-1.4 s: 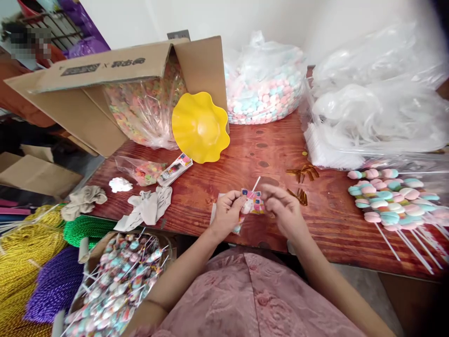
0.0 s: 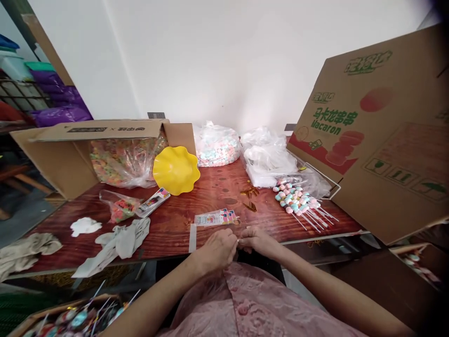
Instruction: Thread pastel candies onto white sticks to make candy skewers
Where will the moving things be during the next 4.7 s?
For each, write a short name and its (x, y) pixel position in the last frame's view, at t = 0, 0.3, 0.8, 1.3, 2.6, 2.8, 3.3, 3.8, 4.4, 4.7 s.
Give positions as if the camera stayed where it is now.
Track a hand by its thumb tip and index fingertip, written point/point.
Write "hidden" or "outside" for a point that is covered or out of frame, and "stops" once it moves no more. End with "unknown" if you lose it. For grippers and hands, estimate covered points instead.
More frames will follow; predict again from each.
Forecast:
wrapped pastel candy skewer: (234, 245) (223, 252) (227, 225) (227, 218) (224, 222) (225, 223) (232, 222) (227, 222) (230, 220) (229, 230)
gold twist tie: hidden hidden hidden hidden (255, 202) (253, 200) (248, 202) (226, 213) (230, 214) (234, 219)
left hand: (234, 246)/(233, 253) (241, 245)/(237, 251) (236, 217)/(233, 222) (233, 207)/(230, 213) (230, 212)/(227, 219) (232, 212)/(229, 219) (237, 214)/(235, 220) (233, 214)/(231, 221) (236, 215)/(233, 223) (239, 224)/(234, 229)
right hand: (238, 240)/(239, 248) (244, 244)/(240, 247) (258, 208)/(257, 211) (257, 201)/(258, 205) (256, 204)/(254, 207) (256, 201)/(255, 199) (248, 203)/(245, 203) (236, 216)/(227, 213) (235, 220)/(236, 222) (240, 225)/(238, 230)

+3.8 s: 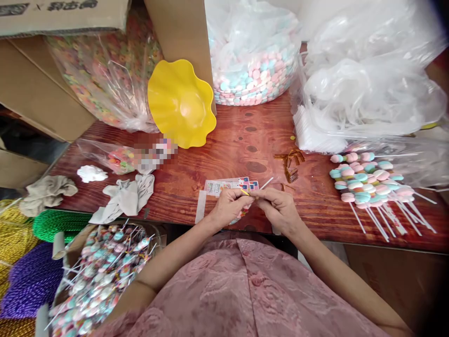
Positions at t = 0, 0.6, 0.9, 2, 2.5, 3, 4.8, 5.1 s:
wrapped pastel candy skewer: (245, 206) (251, 206) (246, 222) (245, 211) (240, 208) (196, 235) hidden hidden
gold twist tie: (246, 193) (253, 197) (256, 208) (251, 226) hidden hidden hidden hidden
left hand: (256, 198)/(252, 204) (262, 204)/(253, 211) (264, 222)/(253, 223) (246, 222)/(243, 213) (252, 192)/(250, 171) (184, 233)/(191, 225) (233, 192)/(233, 195) (235, 187)/(232, 193)
right hand: (260, 199)/(248, 195) (258, 209)/(258, 208) (265, 219)/(259, 224) (257, 218)/(257, 224) (248, 202)/(250, 210) (201, 239)/(207, 243) unknown

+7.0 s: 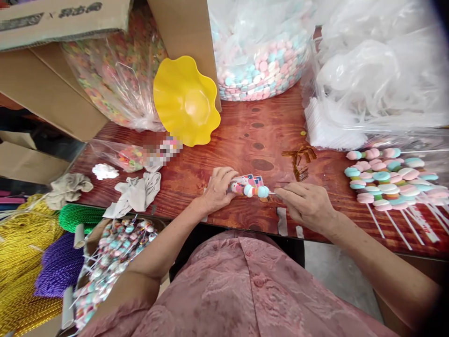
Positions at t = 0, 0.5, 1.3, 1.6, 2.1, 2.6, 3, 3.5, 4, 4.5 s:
pastel candy skewer: (248, 190) (246, 194) (245, 203) (247, 205) (247, 200) (248, 203) (252, 177) (233, 180) (234, 175) (230, 180)
clear printed candy wrapper: (234, 186) (234, 191) (236, 201) (237, 205) (238, 204) (241, 205) (239, 161) (215, 159) (217, 164) (212, 172)
left hand: (239, 191)/(238, 182) (240, 191)/(237, 189) (247, 202)/(243, 201) (253, 217)/(249, 209) (244, 211)/(251, 197) (252, 212)/(264, 188) (234, 173)/(246, 169) (224, 153)/(231, 174) (234, 163)/(240, 168) (207, 152)/(216, 173)
right hand: (288, 197)/(277, 196) (277, 202)/(276, 206) (282, 208)/(273, 208) (280, 201)/(269, 199) (283, 201)/(273, 202) (277, 204)/(267, 205) (279, 197)/(269, 194) (253, 195)/(253, 210) (257, 194)/(250, 188) (254, 193)/(249, 193)

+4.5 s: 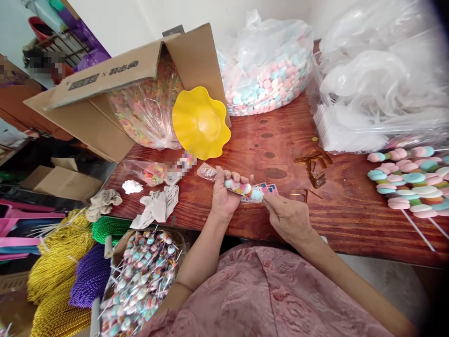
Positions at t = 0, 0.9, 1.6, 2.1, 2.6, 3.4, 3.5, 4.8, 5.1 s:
left hand: (220, 164)/(230, 182) (217, 169)/(232, 182) (226, 170)/(236, 185) (225, 173)/(237, 191) (237, 174)/(247, 191) (235, 171)/(243, 185) (235, 171)/(243, 186) (235, 174)/(245, 183) (246, 181)/(253, 184)
right hand: (268, 201)/(264, 201) (275, 210)/(248, 191) (268, 205)/(259, 197) (260, 211)/(270, 221) (262, 210)/(261, 217) (269, 203)/(265, 208) (270, 204)/(265, 210) (261, 203)/(263, 212) (263, 203)/(263, 210)

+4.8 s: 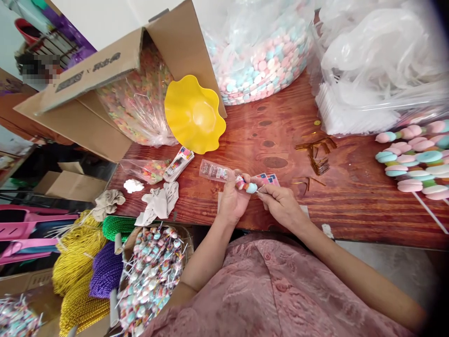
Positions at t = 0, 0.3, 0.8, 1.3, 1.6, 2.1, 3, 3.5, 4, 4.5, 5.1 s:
pastel candy skewer: (239, 182) (245, 179) (250, 172) (242, 176) (239, 178) (237, 181) (233, 185) (235, 186) (234, 187) (233, 182) (235, 189)
clear printed candy wrapper: (227, 175) (231, 169) (238, 162) (235, 171) (235, 176) (231, 180) (225, 182) (225, 180) (224, 181) (226, 179) (229, 187)
left hand: (231, 167)/(242, 175) (243, 172)/(251, 175) (248, 183)/(240, 179) (241, 183)/(240, 188) (236, 184)/(236, 190) (239, 191)/(239, 194) (211, 163)/(224, 176) (226, 169)/(235, 182) (235, 169)/(238, 184) (226, 164)/(232, 176) (221, 171)/(231, 185)
right hand: (260, 194)/(263, 204) (262, 194)/(262, 201) (267, 190)/(265, 197) (266, 193)/(261, 193) (265, 193)/(260, 195) (264, 194)/(256, 193) (258, 198)/(256, 204) (253, 198)/(250, 204) (251, 195)/(257, 206) (263, 190)/(262, 193) (282, 202)/(275, 202)

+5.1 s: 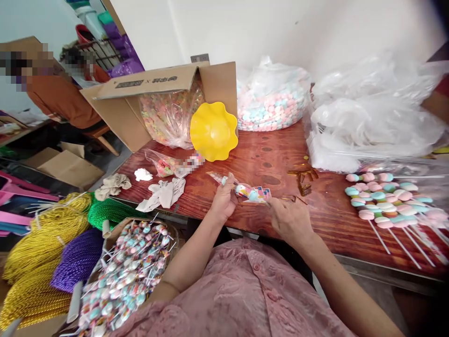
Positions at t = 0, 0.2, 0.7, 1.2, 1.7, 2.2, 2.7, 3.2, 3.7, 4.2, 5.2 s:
pastel candy skewer: (239, 188) (237, 191) (231, 195) (227, 196) (228, 198) (228, 196) (226, 185) (258, 213) (261, 211) (259, 214) (271, 189)
clear printed candy wrapper: (235, 186) (233, 188) (225, 191) (221, 192) (222, 195) (221, 191) (225, 182) (258, 213) (261, 211) (259, 214) (272, 187)
left hand: (233, 171)/(237, 184) (238, 177)/(241, 189) (225, 175)/(229, 188) (227, 180)/(230, 190) (229, 188)/(234, 196) (230, 186)/(237, 199) (244, 192)/(235, 206) (258, 217)/(247, 218) (257, 212)/(250, 219) (259, 216)/(250, 223) (259, 200)/(254, 209)
right hand: (273, 205)/(268, 206) (270, 212)/(262, 210) (262, 211)/(256, 211) (249, 210)/(256, 223) (241, 206)/(240, 212) (245, 214)/(244, 219) (259, 201)/(249, 191) (264, 215)/(262, 219) (264, 216)/(258, 209) (268, 213)/(264, 217) (307, 197)/(305, 202)

